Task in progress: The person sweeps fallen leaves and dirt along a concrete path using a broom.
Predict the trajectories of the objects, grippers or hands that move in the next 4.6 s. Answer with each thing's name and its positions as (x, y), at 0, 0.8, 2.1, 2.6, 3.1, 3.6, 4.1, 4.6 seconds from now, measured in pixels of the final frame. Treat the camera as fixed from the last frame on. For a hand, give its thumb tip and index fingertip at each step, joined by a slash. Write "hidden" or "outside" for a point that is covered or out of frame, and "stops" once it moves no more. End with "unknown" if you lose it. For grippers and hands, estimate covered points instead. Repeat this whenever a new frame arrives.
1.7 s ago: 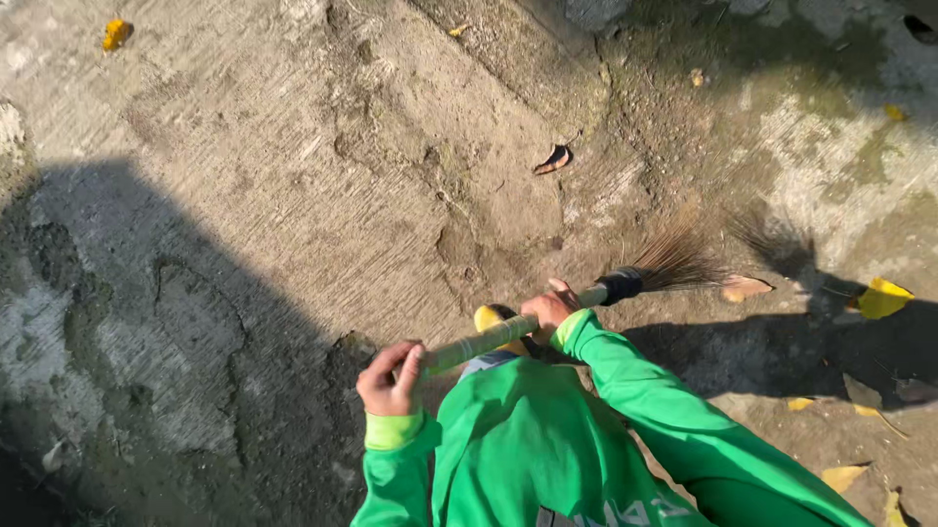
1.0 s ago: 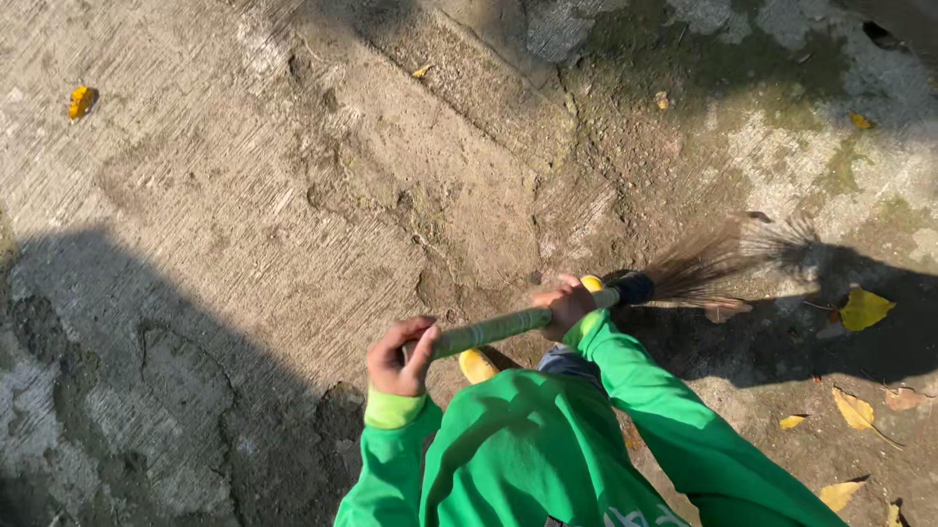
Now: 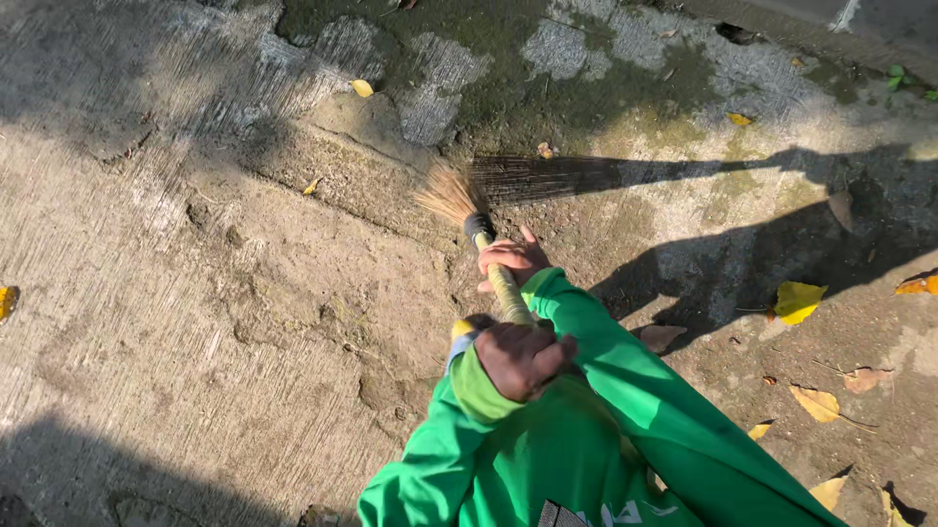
stick broom with bamboo handle: (490, 252) (557, 124) (753, 27) outside outside outside (812, 194) outside
left hand: (547, 363)/(553, 344) (487, 89)/(484, 82) outside outside outside outside outside outside
right hand: (484, 294)/(491, 276) (535, 174)/(537, 164) (691, 87)/(701, 76) outside outside (868, 59)/(887, 68) (744, 221)/(746, 246) (928, 205)/outside

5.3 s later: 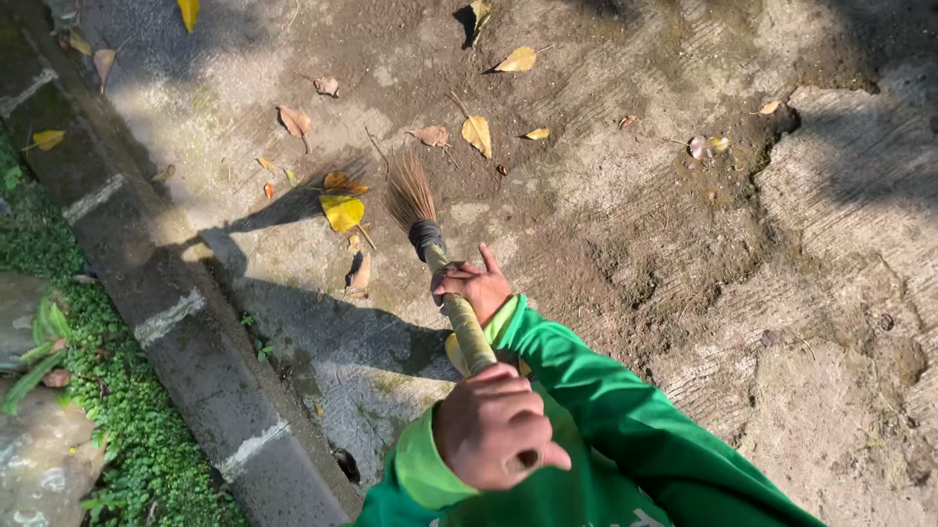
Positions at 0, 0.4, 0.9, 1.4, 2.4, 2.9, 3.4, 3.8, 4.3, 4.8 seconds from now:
stick broom with bamboo handle: (441, 268) (598, 292) (449, 102) (515, 6) outside outside outside outside outside outside
left hand: (558, 459)/(518, 438) (571, 389)/(542, 368) (511, 252)/(489, 230) (626, 73)/(600, 56) outside outside outside outside outside outside
right hand: (457, 310)/(439, 296) (561, 295)/(564, 286) (468, 186)/(451, 171) (512, 92)/(502, 82) (749, 67)/(756, 47) (698, 34)/(694, 11) (596, 39)/(585, 23) (621, 20)/outside outside outside

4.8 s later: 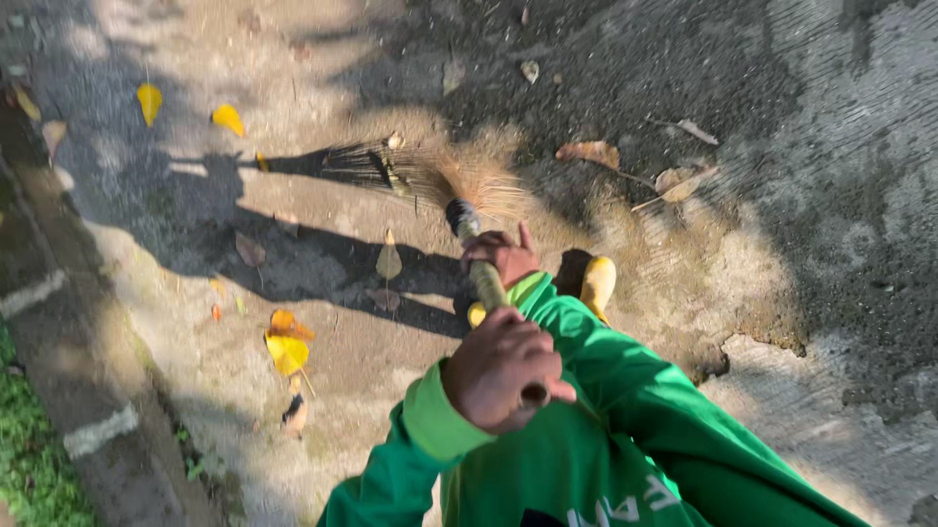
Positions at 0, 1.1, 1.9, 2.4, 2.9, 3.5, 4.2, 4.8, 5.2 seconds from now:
stick broom with bamboo handle: (472, 242) (746, 244) (735, 146) (685, 122) (478, 9) outside outside outside outside
left hand: (568, 402)/(539, 390) (775, 337)/(740, 327) (845, 228)/(822, 207) (739, 165)/(691, 157) (623, 64)/(581, 53) outside outside outside outside
right hand: (479, 275)/(471, 267) (655, 294)/(644, 267) (677, 183)/(672, 170) (636, 189)/(626, 170) (502, 115)/(486, 98) (467, 56)/(450, 43) outside outside outside

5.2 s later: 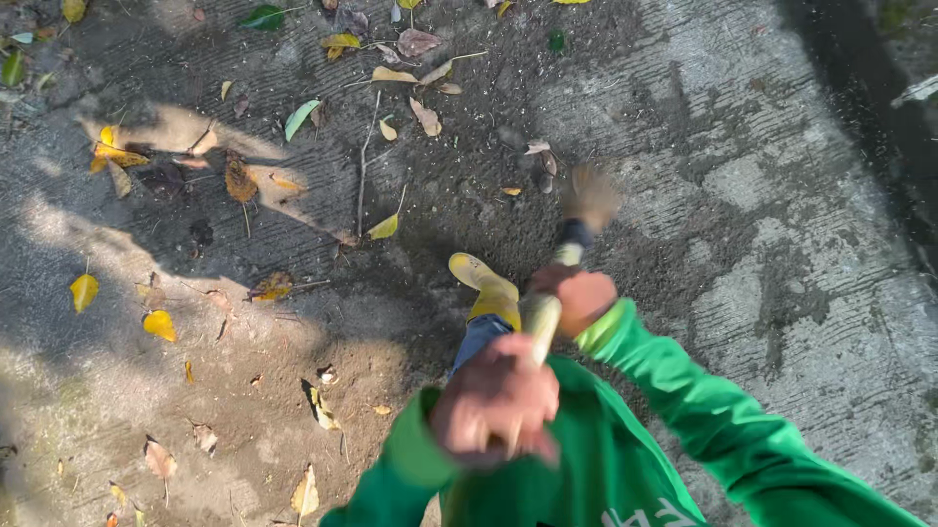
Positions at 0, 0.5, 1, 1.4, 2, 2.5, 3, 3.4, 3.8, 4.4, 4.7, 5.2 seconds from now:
stick broom with bamboo handle: (561, 271) (398, 139) (481, 87) (547, 1) outside outside outside outside outside outside outside outside
left hand: (558, 448)/(529, 427) (551, 236)/(535, 224) (528, 88)/(498, 94) (645, 53)/(626, 36) outside outside outside outside outside outside outside outside
right hand: (544, 312)/(539, 291) (430, 222)/(420, 202) (475, 159)/(468, 141) (544, 109)/(535, 90) (592, 40)/(581, 22) (551, 35)/(547, 12) outside outside outside outside outside outside

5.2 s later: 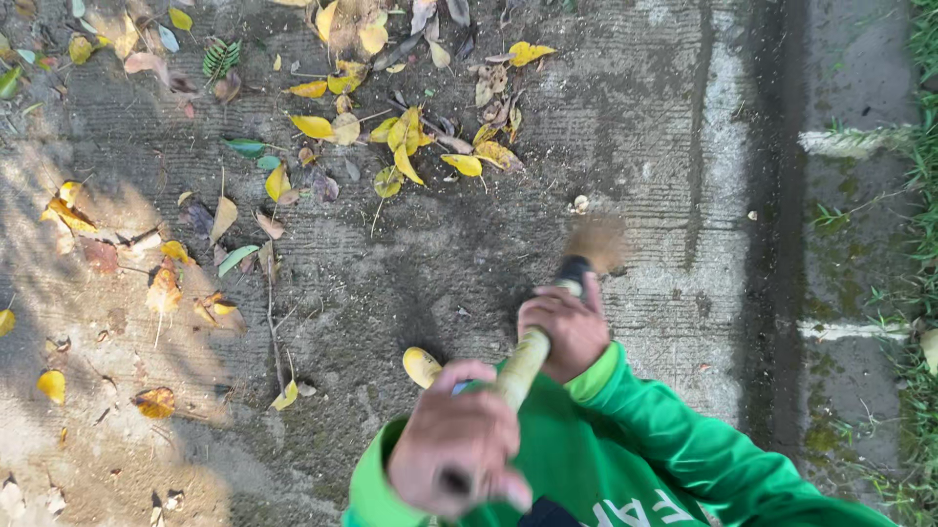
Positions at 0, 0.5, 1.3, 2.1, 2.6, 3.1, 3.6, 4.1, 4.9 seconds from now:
stick broom with bamboo handle: (557, 300) (403, 217) (305, 90) (340, 55) outside outside outside outside outside
left hand: (517, 490)/(493, 472) (544, 364)/(526, 361) (381, 202)/(381, 180) (416, 159)/(406, 149) outside outside outside outside outside
right hand: (526, 341)/(524, 329) (418, 279)/(417, 258) (348, 173)/(331, 162) (378, 133)/(357, 113) (436, 57)/(426, 46) outside outside outside outside

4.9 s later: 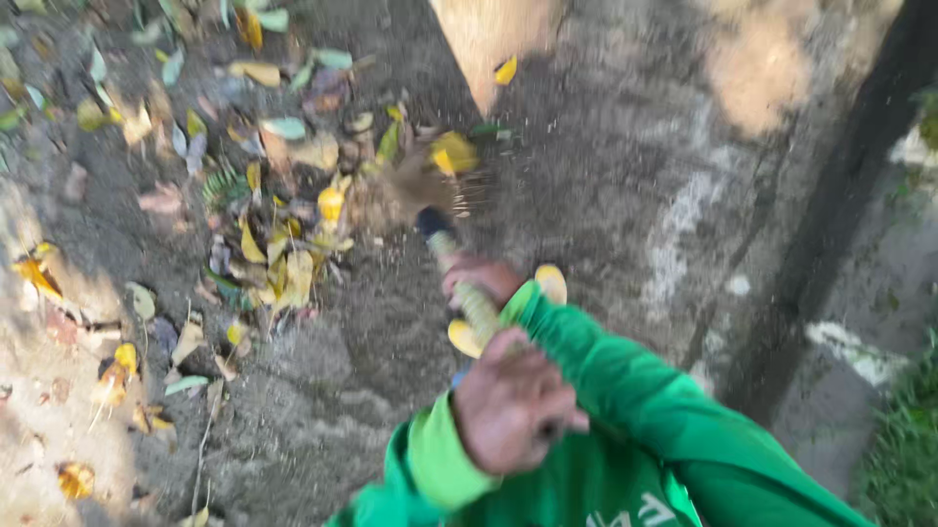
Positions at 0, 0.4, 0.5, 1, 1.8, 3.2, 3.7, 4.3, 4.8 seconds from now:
stick broom with bamboo handle: (448, 256) (567, 248) (579, 233) (444, 135) (282, 2) outside outside outside outside
left hand: (574, 423)/(549, 420) (565, 435)/(539, 430) (578, 355)/(541, 355) (538, 289)/(515, 277) (210, 33)/(172, 45) outside outside outside outside
right hand: (457, 310)/(455, 299) (530, 306)/(533, 288) (543, 271)/(544, 259) (472, 209)/(459, 197) (350, 119)/(343, 105) outside outside outside outside

